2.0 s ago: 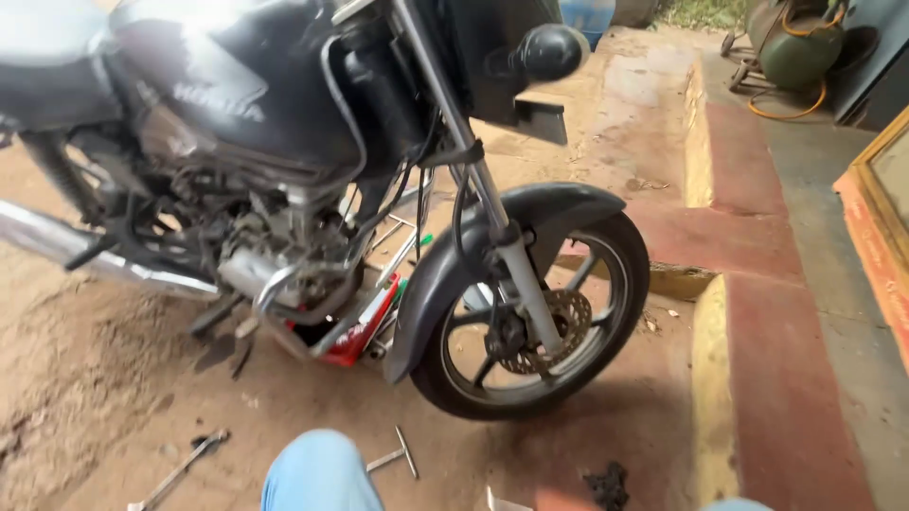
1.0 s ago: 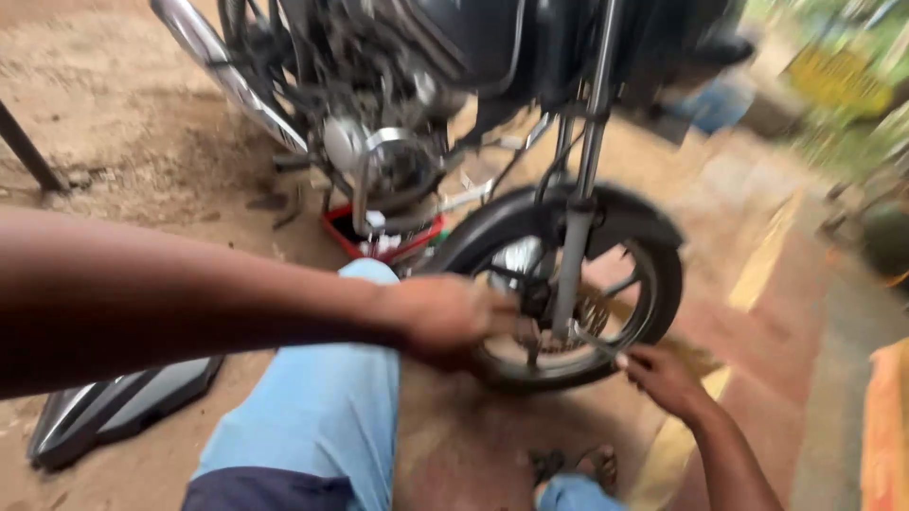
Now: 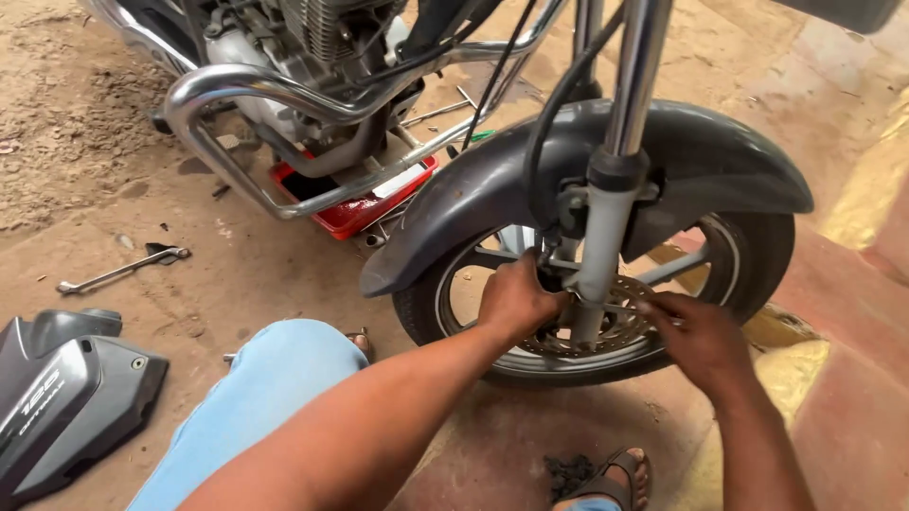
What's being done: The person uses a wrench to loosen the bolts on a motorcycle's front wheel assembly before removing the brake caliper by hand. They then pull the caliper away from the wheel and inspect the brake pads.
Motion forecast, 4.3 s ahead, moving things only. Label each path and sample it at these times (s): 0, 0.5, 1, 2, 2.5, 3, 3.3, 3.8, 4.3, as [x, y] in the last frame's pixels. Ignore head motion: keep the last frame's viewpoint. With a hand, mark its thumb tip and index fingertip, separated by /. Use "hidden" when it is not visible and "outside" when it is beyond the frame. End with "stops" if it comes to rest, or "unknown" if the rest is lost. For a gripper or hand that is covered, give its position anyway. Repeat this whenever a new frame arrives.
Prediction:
long metal ring wrench: [625, 308] [641, 309] [656, 253] [466, 271] [484, 287] [620, 302] [637, 310] stops
left hand: [566, 295]/[533, 258] [560, 296]/[530, 288] [557, 300]/[529, 293] [552, 316]/[518, 261] [504, 381]/[497, 353] [555, 326]/[511, 262] [572, 319]/[527, 243] [572, 303]/[526, 241] [574, 309]/[540, 258]
right hand: [633, 311]/[634, 300] [826, 310]/[801, 318] [837, 407]/[811, 412] [481, 273]/[463, 254] [407, 294]/[421, 282] [818, 330]/[773, 330] [765, 354]/[753, 355] [722, 265]/[659, 266] [774, 344]/[762, 349]

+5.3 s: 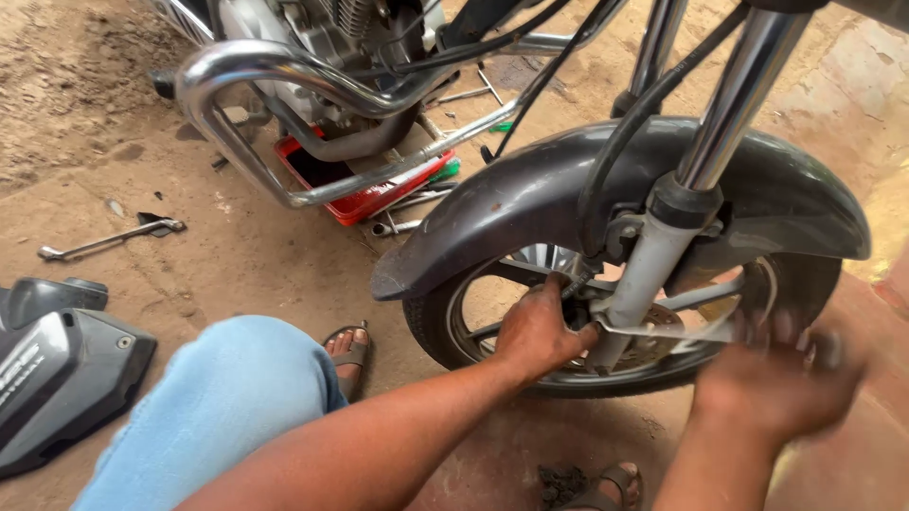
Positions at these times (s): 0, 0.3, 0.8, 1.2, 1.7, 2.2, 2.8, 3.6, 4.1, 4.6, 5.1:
long metal ring wrench: [696, 336] [696, 348] [698, 378] [656, 394] [647, 391] [632, 384] stops
left hand: [593, 330]/[558, 277] [588, 341]/[565, 278] [588, 367]/[557, 262] [576, 371]/[545, 281] [580, 356]/[540, 290] [577, 354]/[537, 291] [574, 352]/[536, 293] [566, 351]/[534, 294] [570, 356]/[538, 296] stops
right hand: [802, 390]/[785, 359] [564, 239]/[554, 247] outside/[797, 373] [727, 437]/[715, 418] [685, 417]/[689, 415] [673, 425]/[666, 396] [738, 397]/[725, 404] [732, 373]/[705, 374] [720, 374]/[723, 377] outside outside/[616, 489]

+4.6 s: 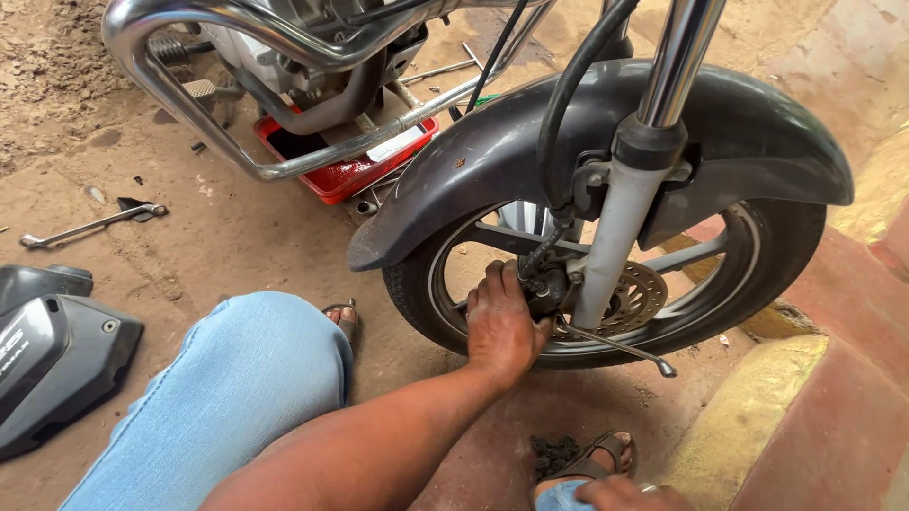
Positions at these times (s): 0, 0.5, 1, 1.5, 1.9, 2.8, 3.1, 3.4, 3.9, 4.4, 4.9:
right hand: outside/[592, 501] [606, 497]/[604, 461] [620, 479]/[620, 441] [624, 467]/[625, 438] [630, 465]/[636, 442] [649, 466]/[652, 458] [643, 458]/[651, 453] [646, 457]/[653, 450] stops

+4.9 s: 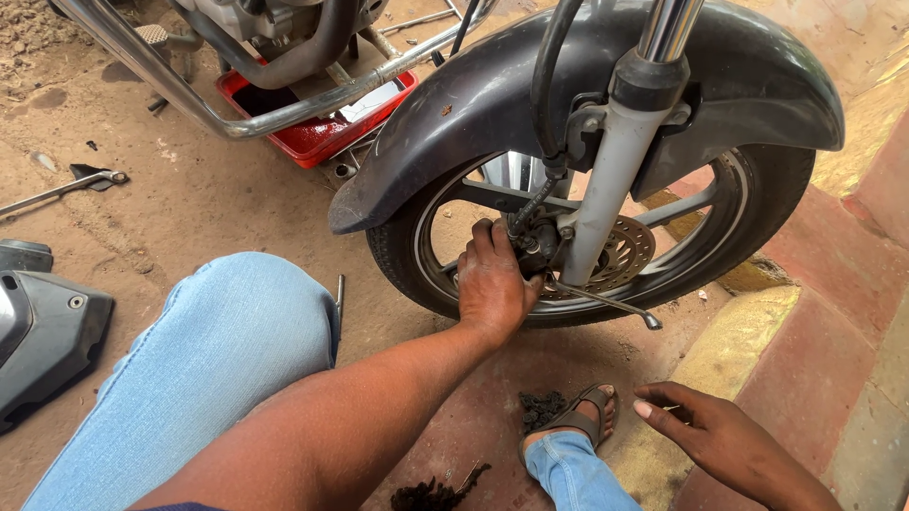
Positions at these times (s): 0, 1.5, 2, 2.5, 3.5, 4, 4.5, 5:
small dark grey rag: [541, 409] [541, 409] [541, 409] [541, 409] [541, 409] [534, 408] [508, 424] [463, 451]
right hand: [637, 405]/[639, 400] [638, 405]/[642, 400] [636, 404]/[641, 399] [635, 403]/[639, 398] [623, 402]/[628, 396] [540, 445]/[549, 438] unknown

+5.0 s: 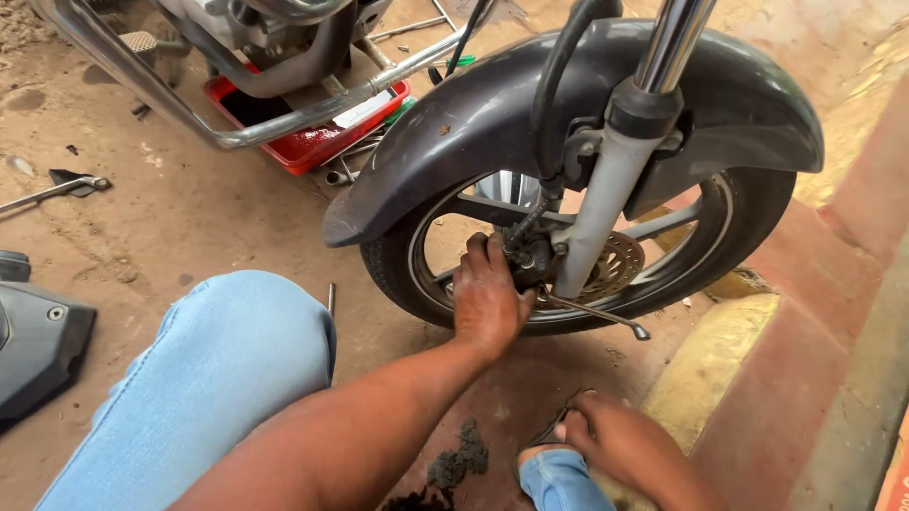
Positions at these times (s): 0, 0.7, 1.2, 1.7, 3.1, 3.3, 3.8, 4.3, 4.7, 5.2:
right hand: [566, 435]/[578, 427] [527, 492]/[533, 446] [537, 502]/[536, 452] [538, 499]/[538, 450] [541, 497]/[541, 453] [542, 496]/[543, 457] [541, 499]/[541, 454] [540, 495]/[539, 452] [541, 491]/[540, 447] [544, 487]/[542, 447]

